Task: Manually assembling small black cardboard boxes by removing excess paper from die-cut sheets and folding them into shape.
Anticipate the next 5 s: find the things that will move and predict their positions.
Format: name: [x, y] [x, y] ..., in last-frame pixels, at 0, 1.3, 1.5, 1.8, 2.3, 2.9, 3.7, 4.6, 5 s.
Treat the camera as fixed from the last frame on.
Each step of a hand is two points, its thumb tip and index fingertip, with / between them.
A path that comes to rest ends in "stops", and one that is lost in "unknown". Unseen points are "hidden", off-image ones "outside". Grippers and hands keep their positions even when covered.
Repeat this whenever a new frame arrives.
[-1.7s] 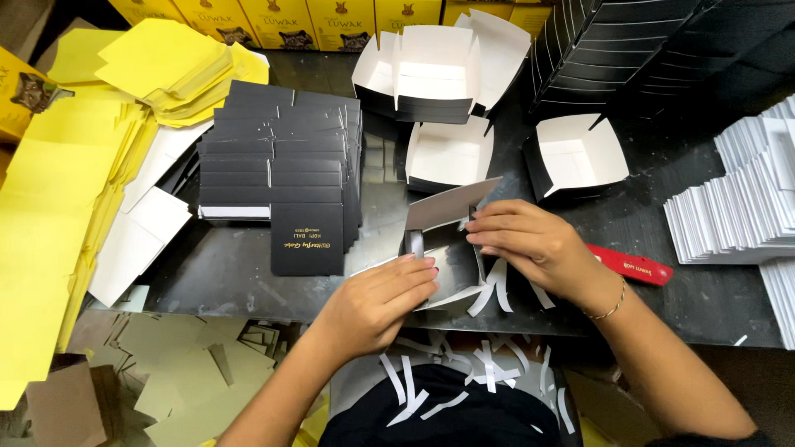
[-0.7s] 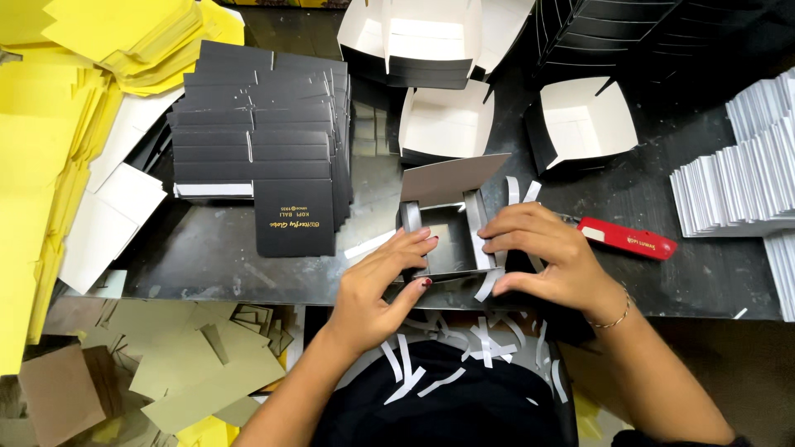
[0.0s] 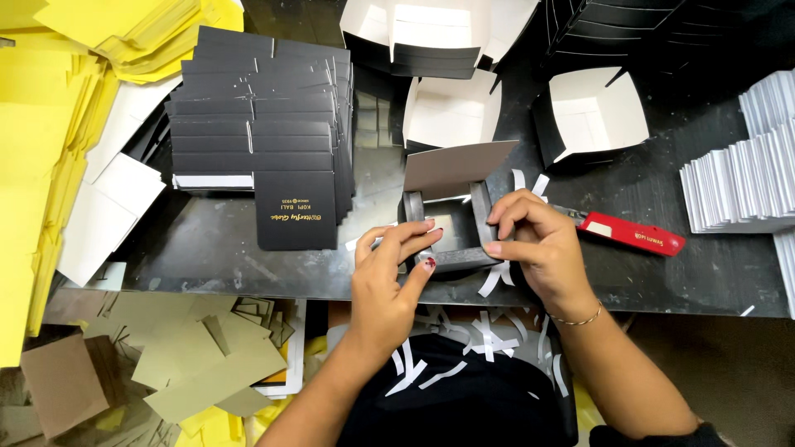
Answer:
black cardboard box with gold lettering: [450, 217] [443, 221] [444, 221] [442, 234] stops
left hand: [431, 258]/[431, 234] [429, 317]/[366, 189] [455, 296]/[390, 178] [451, 278]/[405, 180] [448, 281]/[411, 183] [449, 286]/[411, 183] [446, 288]/[410, 186] [407, 232]/[399, 183] [442, 292]/[389, 188]
right hand: [485, 245]/[504, 240] [519, 206]/[529, 186] [481, 181]/[451, 118] [464, 236]/[424, 227] [461, 269]/[431, 257] [456, 275]/[425, 267] [474, 310]/[431, 256] [508, 263]/[518, 219] [527, 249]/[522, 231]

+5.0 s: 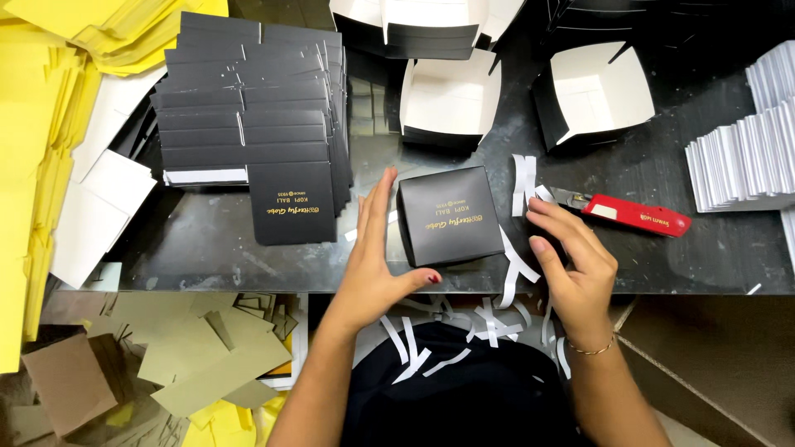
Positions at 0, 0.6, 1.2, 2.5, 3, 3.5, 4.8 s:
black cardboard box with gold lettering: [448, 217] outside [543, 162] outside stops
black die-cut box with gold lettering: [286, 184] [286, 184] [259, 182] [367, 187] [482, 155] [510, 260] [463, 267]
red utility knife: [629, 214] [629, 214] [629, 214] [629, 214] [629, 214] [629, 214] [607, 251]
left hand: [447, 281]/[388, 175] [454, 44]/outside [346, 171]/[221, 129] [395, 266]/[354, 203] [320, 254]/[269, 206] [444, 333]/[442, 278] [450, 282]/[461, 252]
right hand: [532, 234]/[527, 216] [541, 236]/[528, 232] [551, 230]/[570, 207] [408, 208]/[411, 164] [517, 169]/[509, 168] [568, 270]/[562, 270] [629, 217]/[596, 212]

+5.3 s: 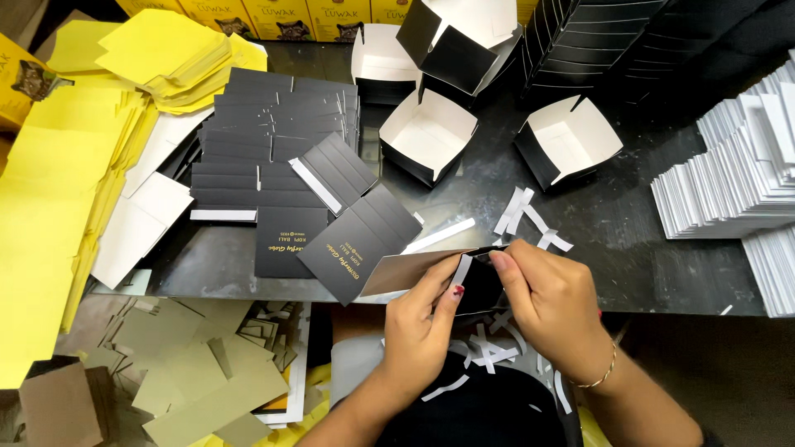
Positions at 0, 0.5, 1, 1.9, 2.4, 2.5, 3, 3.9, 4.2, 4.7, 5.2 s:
black die-cut box with gold lettering: [447, 273] [449, 277] [440, 237] [449, 243] [436, 232] [440, 235] [448, 237] [460, 271] [467, 282] [463, 272] [469, 284]
red utility knife: [515, 257] [553, 269] [533, 316] [552, 250] [552, 255] [550, 255] [563, 245] [567, 233] [514, 247] [517, 261] [537, 264]
white tape backing strip: hidden [466, 274] [469, 367] hidden hidden hidden hidden hidden hidden hidden hidden
white tape backing strip: hidden hidden [426, 260] [469, 259] [514, 375] [428, 368] stops
left hand: [456, 287]/[468, 255] [456, 292]/[472, 258] [433, 272]/[438, 269] [456, 302]/[466, 254] [431, 249]/[445, 228] [435, 256]/[448, 240] [440, 256]/[456, 241] [443, 274]/[484, 261] [464, 273]/[468, 262] [465, 268]/[478, 250] [475, 274]/[483, 252]
right hand: [502, 256]/[523, 289] [467, 282]/[514, 286] [472, 353]/[519, 336] [487, 237]/[512, 257] [467, 248]/[502, 253] [464, 242]/[500, 248] [465, 260]/[496, 261] [537, 261]/[521, 232] [487, 278]/[481, 257] [484, 274]/[495, 269] [496, 280]/[496, 280]

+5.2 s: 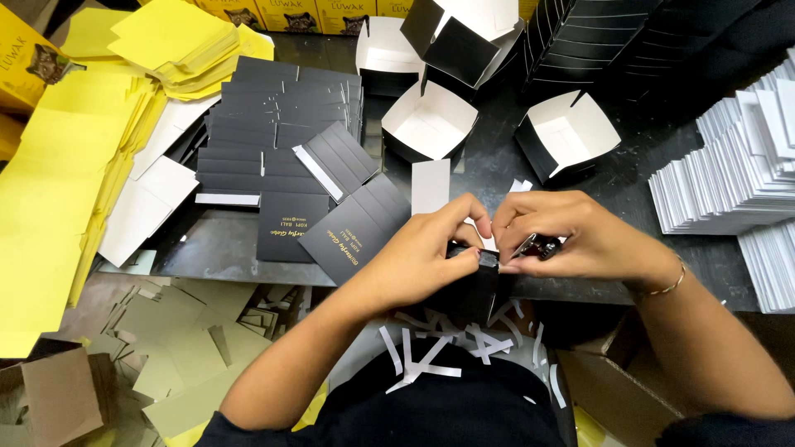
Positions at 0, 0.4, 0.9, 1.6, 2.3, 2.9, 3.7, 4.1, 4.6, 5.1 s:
black die-cut box with gold lettering: [470, 267] [471, 266] [462, 283] [450, 289] [463, 294] [466, 222] [455, 224] [445, 218] [446, 222] [447, 226]
red utility knife: [537, 246] [541, 249] [547, 218] [569, 222] [571, 236] [629, 240] [612, 227] stops
left hand: [476, 258]/[484, 237] [471, 252]/[478, 232] [460, 254]/[484, 246] [454, 257]/[466, 230] [466, 263]/[469, 249] [471, 271]/[478, 284] [438, 279]/[452, 304] [409, 252]/[434, 267] [427, 236]/[441, 251] [428, 246]/[440, 250]
right hand: [496, 263]/[496, 262] [506, 276]/[501, 262] [491, 261]/[502, 263] [506, 280]/[494, 268] [500, 287]/[493, 271] [547, 201]/[562, 190] [474, 200]/[478, 177] [486, 197]/[481, 178] [482, 230]/[475, 215] [465, 227]/[467, 227]

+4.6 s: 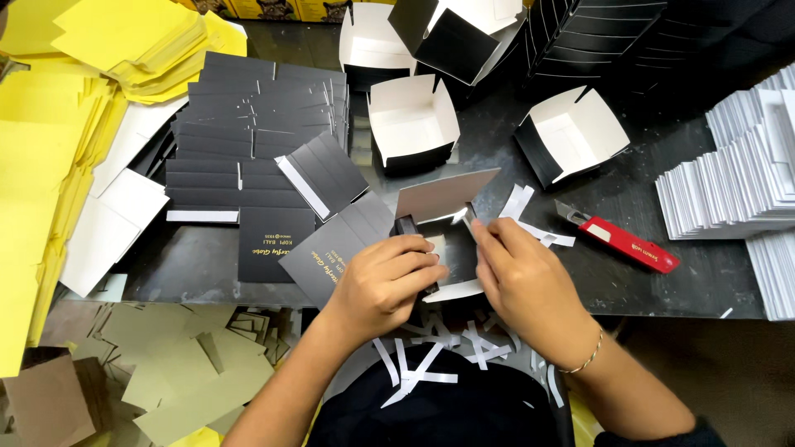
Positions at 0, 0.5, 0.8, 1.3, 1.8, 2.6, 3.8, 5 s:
black die-cut box with gold lettering: [445, 242] [446, 247] [445, 240] [443, 237] [444, 233] [454, 231] [454, 228] [468, 235]
left hand: [425, 261]/[440, 276] [425, 271]/[439, 275] [418, 274]/[429, 279] [430, 293]/[425, 286] [424, 275]/[414, 255] [428, 274]/[402, 260] [401, 274]/[413, 270] [466, 303]/[436, 192]
right hand: [484, 249]/[476, 232] [465, 245]/[468, 246] [481, 242]/[474, 249] [486, 279]/[483, 258] [478, 259]/[486, 252] [502, 258]/[504, 256] [483, 260]/[492, 240] [501, 204]/[486, 151]

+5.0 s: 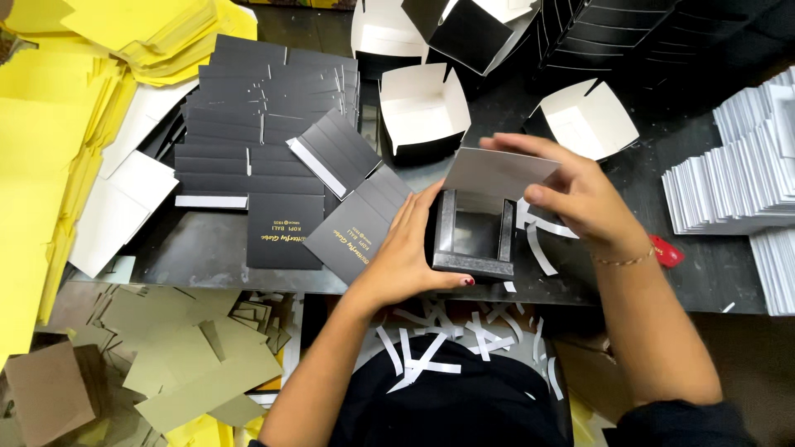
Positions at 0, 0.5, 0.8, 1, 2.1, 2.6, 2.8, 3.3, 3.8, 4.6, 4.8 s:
black die-cut box with gold lettering: [478, 223] [471, 235] [470, 236] [471, 234] [474, 235] [470, 183] outside outside stops
flat black die-cut sheet: [353, 196] [353, 196] [353, 196] [353, 196] [353, 196] [353, 196] [353, 196] [362, 199] [352, 198] [410, 233] [480, 278]
red utility knife: [658, 248] [658, 248] [658, 248] [658, 248] [658, 248] [658, 248] [658, 248] [658, 248] [637, 237] [539, 261] [570, 280]
left hand: [474, 292]/[446, 181] [474, 290]/[447, 187] [472, 290]/[447, 189] [471, 289]/[448, 189] [477, 288]/[451, 190] [480, 244]/[423, 127] outside [399, 154]/[365, 136] [359, 173]/[296, 159] [403, 191]/[383, 195] [450, 256]/[463, 245]
right hand: [514, 193]/[499, 140] [499, 264]/[464, 250] [490, 273]/[458, 261] [489, 275]/[457, 263] [511, 319]/[480, 276] [591, 235]/[554, 204] [587, 252]/[551, 235] [546, 234]/[547, 212] [603, 217]/[608, 194] [494, 266]/[508, 230] [514, 265]/[530, 246]

